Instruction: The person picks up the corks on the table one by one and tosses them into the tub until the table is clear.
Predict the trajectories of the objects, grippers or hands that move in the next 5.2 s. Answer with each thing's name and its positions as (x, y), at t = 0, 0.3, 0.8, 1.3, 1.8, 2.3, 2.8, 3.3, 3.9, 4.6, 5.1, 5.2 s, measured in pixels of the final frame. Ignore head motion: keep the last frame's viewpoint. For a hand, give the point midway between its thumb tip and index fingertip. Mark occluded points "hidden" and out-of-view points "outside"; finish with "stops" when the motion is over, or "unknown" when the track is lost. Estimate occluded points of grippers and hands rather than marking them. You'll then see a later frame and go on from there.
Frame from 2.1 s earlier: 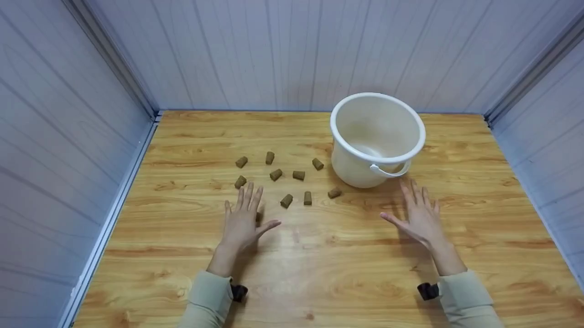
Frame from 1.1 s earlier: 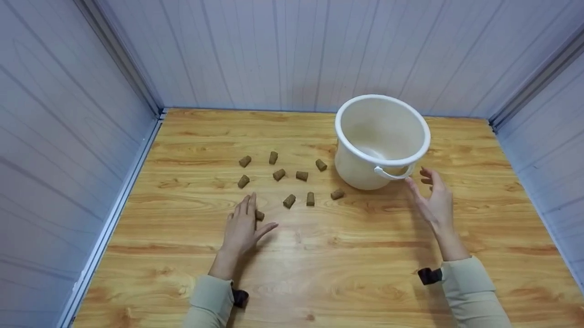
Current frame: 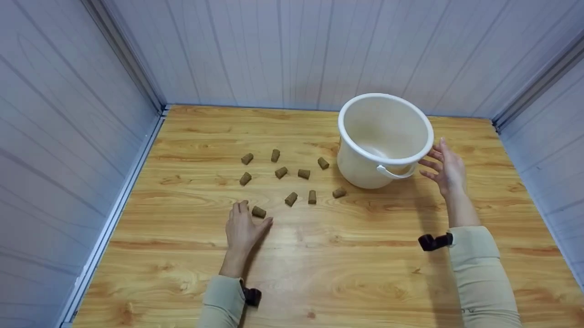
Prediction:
brown cork: (259, 212) (259, 212) (259, 212) (259, 212) (257, 212) (258, 208) (266, 201) (278, 194) (296, 183) (317, 167) (328, 153) (330, 150)
left hand: (257, 208) (257, 209) (257, 212) (257, 213) (257, 213) (258, 210) (264, 203) (276, 196) (293, 185) (314, 170) (325, 153) (328, 151)
right hand: (432, 141) (431, 138) (425, 137) (420, 137) stops

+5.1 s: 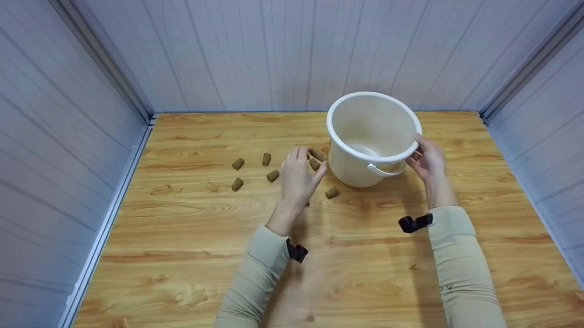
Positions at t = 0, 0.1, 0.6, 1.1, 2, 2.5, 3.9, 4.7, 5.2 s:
brown cork: (318, 155) (320, 151) (334, 137) (351, 126) (366, 122) hidden hidden hidden hidden
left hand: (316, 155) (319, 153) (333, 138) (349, 129) (364, 124) (367, 120) (331, 127) (305, 155) (297, 171)

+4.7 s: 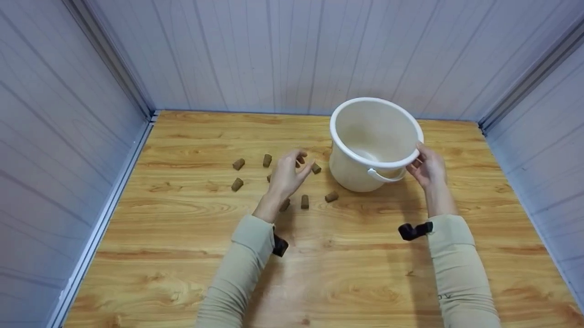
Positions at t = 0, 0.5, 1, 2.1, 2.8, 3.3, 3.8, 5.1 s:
brown cork: (285, 205) (285, 205) (285, 205) (285, 205) (285, 203) (285, 202) (287, 200) (305, 184)
left hand: (308, 158) (298, 173) (288, 187) (282, 202) (281, 205) (281, 204) (284, 202) (301, 185)

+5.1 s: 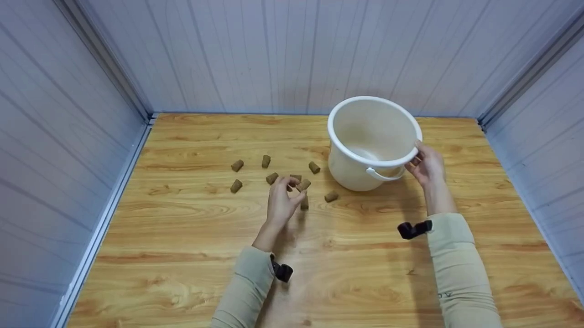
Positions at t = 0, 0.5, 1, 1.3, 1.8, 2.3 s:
brown cork: (303, 185) (323, 173) (344, 161) (354, 149) (365, 134) (368, 133)
left hand: (300, 186) (319, 175) (340, 162) (350, 151) (362, 135) (365, 134)

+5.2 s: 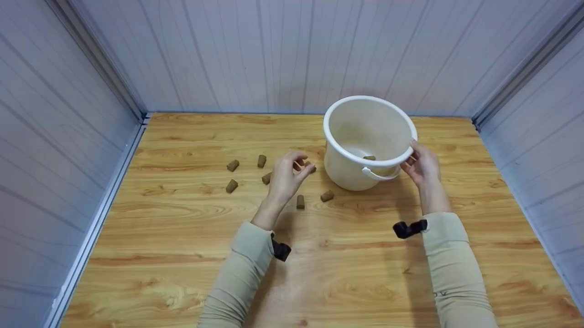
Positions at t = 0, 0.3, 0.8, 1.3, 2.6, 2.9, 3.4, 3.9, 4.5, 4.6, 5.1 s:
brown cork: (300, 202) (300, 202) (300, 202) (300, 202) (300, 200) (300, 200) (300, 200) (300, 199) (302, 193) (303, 192) (309, 185)
left hand: (309, 160) (305, 171) (300, 186) (298, 194) (298, 198) (298, 198) (298, 198) (299, 198) (301, 191) (301, 190) (307, 184)

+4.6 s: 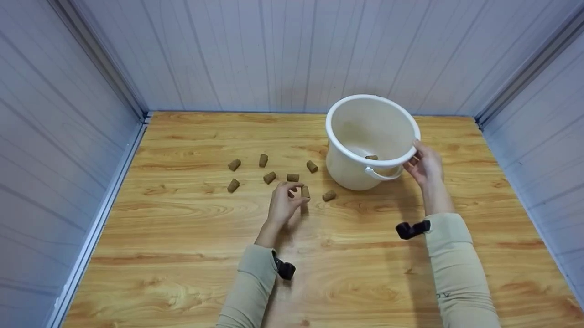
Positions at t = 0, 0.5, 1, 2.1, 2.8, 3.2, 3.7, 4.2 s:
brown cork: (305, 191) (311, 185) (317, 177) (334, 154) (345, 143) (354, 139) (361, 137) (365, 132)
left hand: (303, 190) (309, 183) (315, 175) (334, 153) (344, 143) (353, 139) (360, 137) (364, 132)

